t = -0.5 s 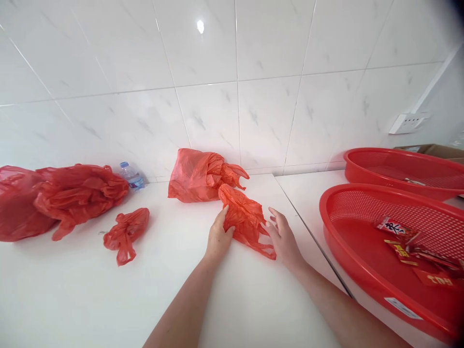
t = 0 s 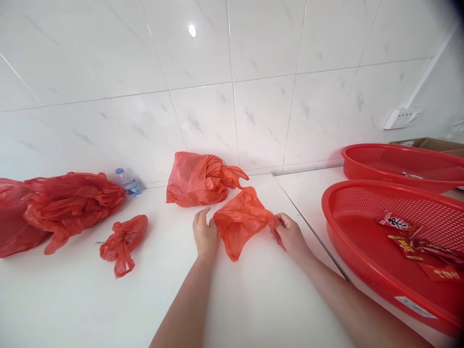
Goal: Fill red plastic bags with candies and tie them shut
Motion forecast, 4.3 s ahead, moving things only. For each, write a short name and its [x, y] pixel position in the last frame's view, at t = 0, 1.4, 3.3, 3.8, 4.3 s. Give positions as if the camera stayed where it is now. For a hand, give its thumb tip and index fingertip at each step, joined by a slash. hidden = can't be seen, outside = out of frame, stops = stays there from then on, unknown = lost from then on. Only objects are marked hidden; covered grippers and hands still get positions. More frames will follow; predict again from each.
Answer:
red plastic bag: [241, 220] [249, 216] [265, 223] [250, 231] [256, 239]
left hand: [210, 221]/[211, 207] [229, 219]/[223, 208] [216, 223]/[217, 220] [236, 227]/[237, 211] [243, 252]/[240, 224]
right hand: [272, 223]/[272, 225] [279, 231]/[276, 231] unknown

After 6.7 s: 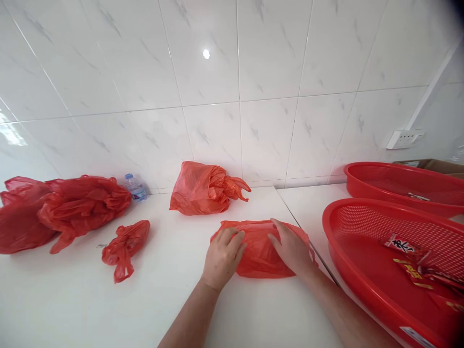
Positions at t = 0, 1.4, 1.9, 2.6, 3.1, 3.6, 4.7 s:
red plastic bag: [261, 249] [253, 244] [254, 244] [251, 244] [251, 242] [251, 241] [255, 244]
handful of red wrapped candies: [431, 280] hidden hidden [275, 241] [246, 243] stops
red and white candy packet: [402, 246] [402, 246] [402, 246] [402, 246] hidden hidden [368, 228]
left hand: [241, 243]/[243, 235] [214, 231]/[213, 243] [214, 231]/[213, 241] [215, 231]/[214, 240] [216, 231]/[215, 239] [217, 231]/[216, 240] [217, 234]/[216, 240]

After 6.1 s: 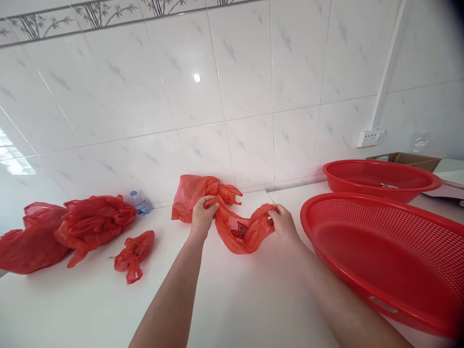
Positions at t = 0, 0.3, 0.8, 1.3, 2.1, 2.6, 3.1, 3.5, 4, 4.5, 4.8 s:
red plastic bag: [244, 230] [237, 223] [233, 229] [240, 230] [244, 235] [243, 244] [249, 255] [253, 254] [250, 255] [251, 252] [252, 248]
left hand: [219, 203]/[215, 198] [196, 193]/[192, 191] [189, 227]/[185, 218] [222, 225]/[222, 222] [220, 230]/[225, 226] [225, 231]/[227, 226] [241, 240]/[239, 231] [245, 239]/[246, 230] [236, 236]/[239, 238] [242, 238]/[241, 243] [239, 239]/[242, 239]
right hand: [269, 212]/[267, 211] [276, 195]/[277, 199] [260, 213]/[267, 201] [257, 219]/[255, 217] [266, 216]/[267, 216] [257, 217]/[248, 217] [242, 230]/[243, 235] [248, 223]/[249, 233] [246, 230]/[237, 230] [255, 236]/[249, 235] [251, 233]/[244, 228]

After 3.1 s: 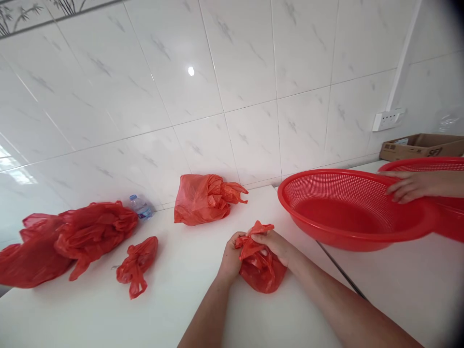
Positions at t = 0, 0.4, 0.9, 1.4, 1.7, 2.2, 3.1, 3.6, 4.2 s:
red plastic bag: [262, 264] [266, 264] [263, 263] [263, 259] [263, 254] [254, 244] [225, 242] [156, 262] [156, 262]
left hand: [251, 245]/[247, 235] [255, 244]/[255, 234] [245, 241]/[247, 242] [251, 242]/[251, 248] [249, 243]/[251, 243] [230, 236]/[232, 237] [227, 254]/[229, 240] [223, 247]/[223, 229] [223, 215]/[212, 203]
right hand: [252, 235]/[253, 240] [257, 226]/[260, 237] [255, 235]/[246, 234] [266, 239]/[259, 238] [262, 236]/[253, 230] [276, 218]/[274, 218] [278, 220]/[276, 221] [262, 224]/[261, 221] [234, 212]/[238, 196]

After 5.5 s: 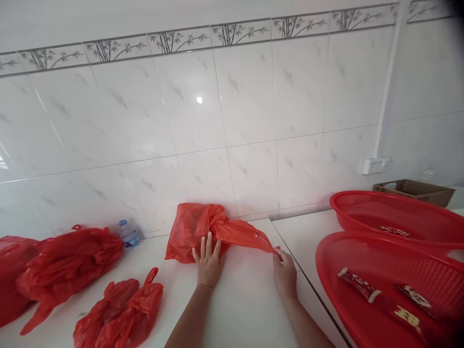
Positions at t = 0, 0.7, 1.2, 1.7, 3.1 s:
red plastic bag: [243, 235] [250, 272] [246, 276] [256, 289] [254, 295]
left hand: [220, 254]/[220, 239] [239, 291]/[232, 273] [241, 291]/[243, 297] [234, 287]/[234, 301] [226, 295]/[234, 269]
right hand: [277, 254]/[273, 250] [249, 324]/[245, 327] [264, 293]/[257, 279] [271, 285]/[265, 282] [274, 310]/[266, 286]

